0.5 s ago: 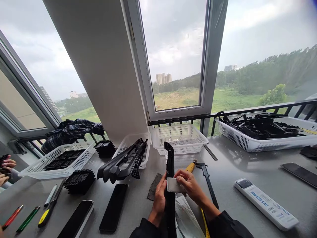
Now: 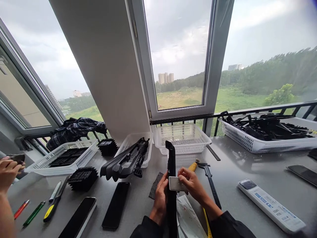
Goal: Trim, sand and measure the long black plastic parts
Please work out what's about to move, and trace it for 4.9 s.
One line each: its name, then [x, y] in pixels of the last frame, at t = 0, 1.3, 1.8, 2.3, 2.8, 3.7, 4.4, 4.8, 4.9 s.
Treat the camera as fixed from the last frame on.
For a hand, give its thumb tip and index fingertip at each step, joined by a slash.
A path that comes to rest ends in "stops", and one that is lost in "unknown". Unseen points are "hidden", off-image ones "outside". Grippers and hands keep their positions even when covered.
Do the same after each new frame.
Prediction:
gray sanding sponge block: [178, 184] [182, 183] [180, 187] [180, 185] [179, 183] [178, 183] [181, 177] [179, 177] [182, 174]
left hand: [168, 178]/[170, 171] [171, 180]/[171, 170] [168, 178]/[168, 169] [169, 179]/[170, 169] [168, 177]/[171, 185] [167, 177]/[171, 183] [170, 178]/[172, 186] [173, 180]/[177, 187] [172, 179]/[174, 188]
right hand: [177, 176]/[180, 179] [180, 175]/[184, 178] [178, 178]/[183, 180] [178, 176]/[182, 179] [179, 174]/[182, 178] [176, 175]/[180, 178] [181, 170]/[185, 175] [180, 169]/[183, 175] [183, 167]/[185, 173]

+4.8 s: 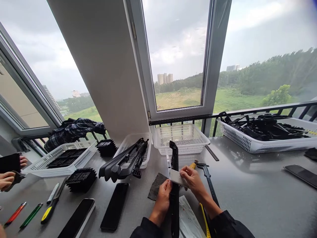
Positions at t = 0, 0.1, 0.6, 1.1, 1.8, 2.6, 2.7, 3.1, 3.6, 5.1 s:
long black plastic part: [175, 188] [174, 188] [172, 186] [171, 186] [168, 186] [171, 185] [170, 184] stops
gray sanding sponge block: [178, 177] [181, 175] [175, 177] [175, 177] [176, 185] [177, 186] [176, 189] [178, 188] [175, 194] [183, 188]
left hand: [173, 180]/[176, 188] [172, 180]/[173, 189] [169, 179]/[173, 185] [169, 179]/[171, 185] [165, 177]/[167, 184] [167, 178]/[168, 185] [166, 177]/[167, 185] [166, 177]/[167, 186] [166, 177]/[167, 187] [165, 177]/[168, 182]
right hand: [179, 170]/[182, 175] [182, 168]/[185, 173] [177, 183]/[172, 176] [180, 186]/[175, 178] [182, 193]/[177, 187] [181, 196]/[176, 190] [180, 200]/[175, 193] [178, 187]/[177, 190] [175, 189]/[175, 188] [182, 185]/[180, 185]

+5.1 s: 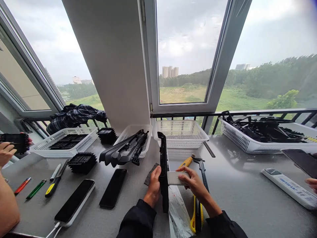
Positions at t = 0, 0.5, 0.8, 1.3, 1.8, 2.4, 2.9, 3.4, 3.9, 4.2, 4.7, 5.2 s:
long black plastic part: [164, 172] [163, 172] [164, 173] [166, 173] [165, 172] [164, 171] [164, 170] [160, 170] [165, 162] [168, 156] [174, 157] [172, 157]
gray sanding sponge block: [177, 178] [173, 178] [173, 175] [170, 181] [177, 166] [170, 177] [173, 174] [173, 177] [175, 172] [176, 173] [180, 171] [180, 168]
right hand: [177, 174]/[175, 174] [174, 176]/[172, 176] [174, 174]/[171, 174] [171, 176]/[169, 176] [176, 170]/[173, 164] [171, 184]/[165, 173] [174, 180]/[169, 171] [174, 184]/[168, 175] [173, 177]/[171, 168] [178, 168]/[176, 177] [180, 169]/[183, 168] [181, 165]/[183, 162]

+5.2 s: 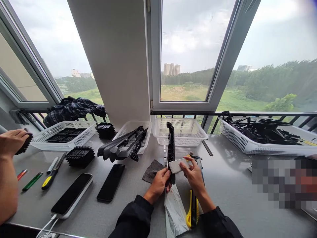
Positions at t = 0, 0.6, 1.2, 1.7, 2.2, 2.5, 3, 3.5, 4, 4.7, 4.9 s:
long black plastic part: [171, 153] [170, 154] [169, 154] [165, 153] [167, 155] [168, 157] [166, 153] [167, 156] [164, 154] [161, 154] [162, 155]
gray sanding sponge block: [178, 165] [177, 166] [176, 167] [169, 175] [173, 174] [172, 172] [182, 159] [179, 172] [174, 173] [177, 169] [175, 175]
left hand: [173, 170]/[173, 176] [174, 173]/[180, 177] [174, 173]/[179, 177] [171, 169]/[175, 174] unknown

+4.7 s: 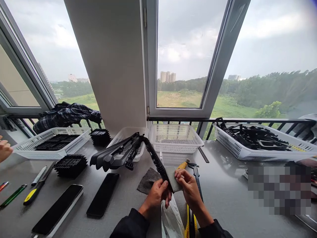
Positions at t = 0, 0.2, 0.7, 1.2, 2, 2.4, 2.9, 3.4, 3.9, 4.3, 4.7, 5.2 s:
long black plastic part: [158, 163] [158, 164] [158, 163] [159, 165] [157, 167] [164, 165] [164, 165] [149, 161] [156, 161] [153, 163] [150, 159] [151, 158]
gray sanding sponge block: [174, 178] [172, 185] [173, 186] [175, 179] [172, 179] [175, 176] [175, 177] [175, 176] [176, 175] [175, 178] [176, 176] [181, 173]
left hand: [168, 180]/[172, 187] [169, 181]/[174, 184] [169, 182]/[171, 185] [166, 178]/[169, 177] [170, 180]/[170, 177] [171, 183]/[173, 181] [164, 176]/[167, 175] [148, 171]/[151, 169] [150, 169]/[157, 170] [149, 167]/[152, 174] [147, 165]/[147, 171] [152, 165]/[153, 172]
right hand: [175, 178]/[178, 182] [173, 181]/[176, 184] [174, 182]/[178, 185] [176, 177]/[176, 178] [174, 177]/[175, 180] [178, 175]/[178, 178] [177, 176]/[178, 179] [178, 175]/[179, 179] [178, 174]/[178, 177] [177, 174]/[177, 176] [177, 174]/[178, 176] [177, 173]/[178, 167]

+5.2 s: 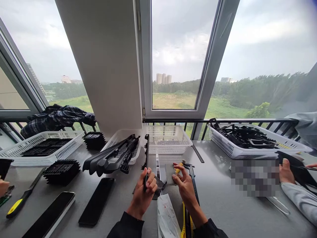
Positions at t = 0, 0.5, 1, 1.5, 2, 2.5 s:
long black plastic part: [147, 161] [157, 164] [156, 164] [158, 164] [163, 167] [163, 168]
gray sanding sponge block: [177, 175] [167, 178] [165, 186] [166, 189] [172, 182] [174, 180]
left hand: [148, 168]/[149, 174] [159, 176]/[164, 178] [157, 173]/[162, 179] [160, 174]/[164, 179] [167, 179]/[170, 184] [168, 179]/[170, 185]
right hand: [173, 174]/[174, 169] [171, 178]/[171, 165] [165, 189]/[162, 175] [166, 187]/[163, 173] [171, 178]/[170, 169] [173, 177]/[171, 165]

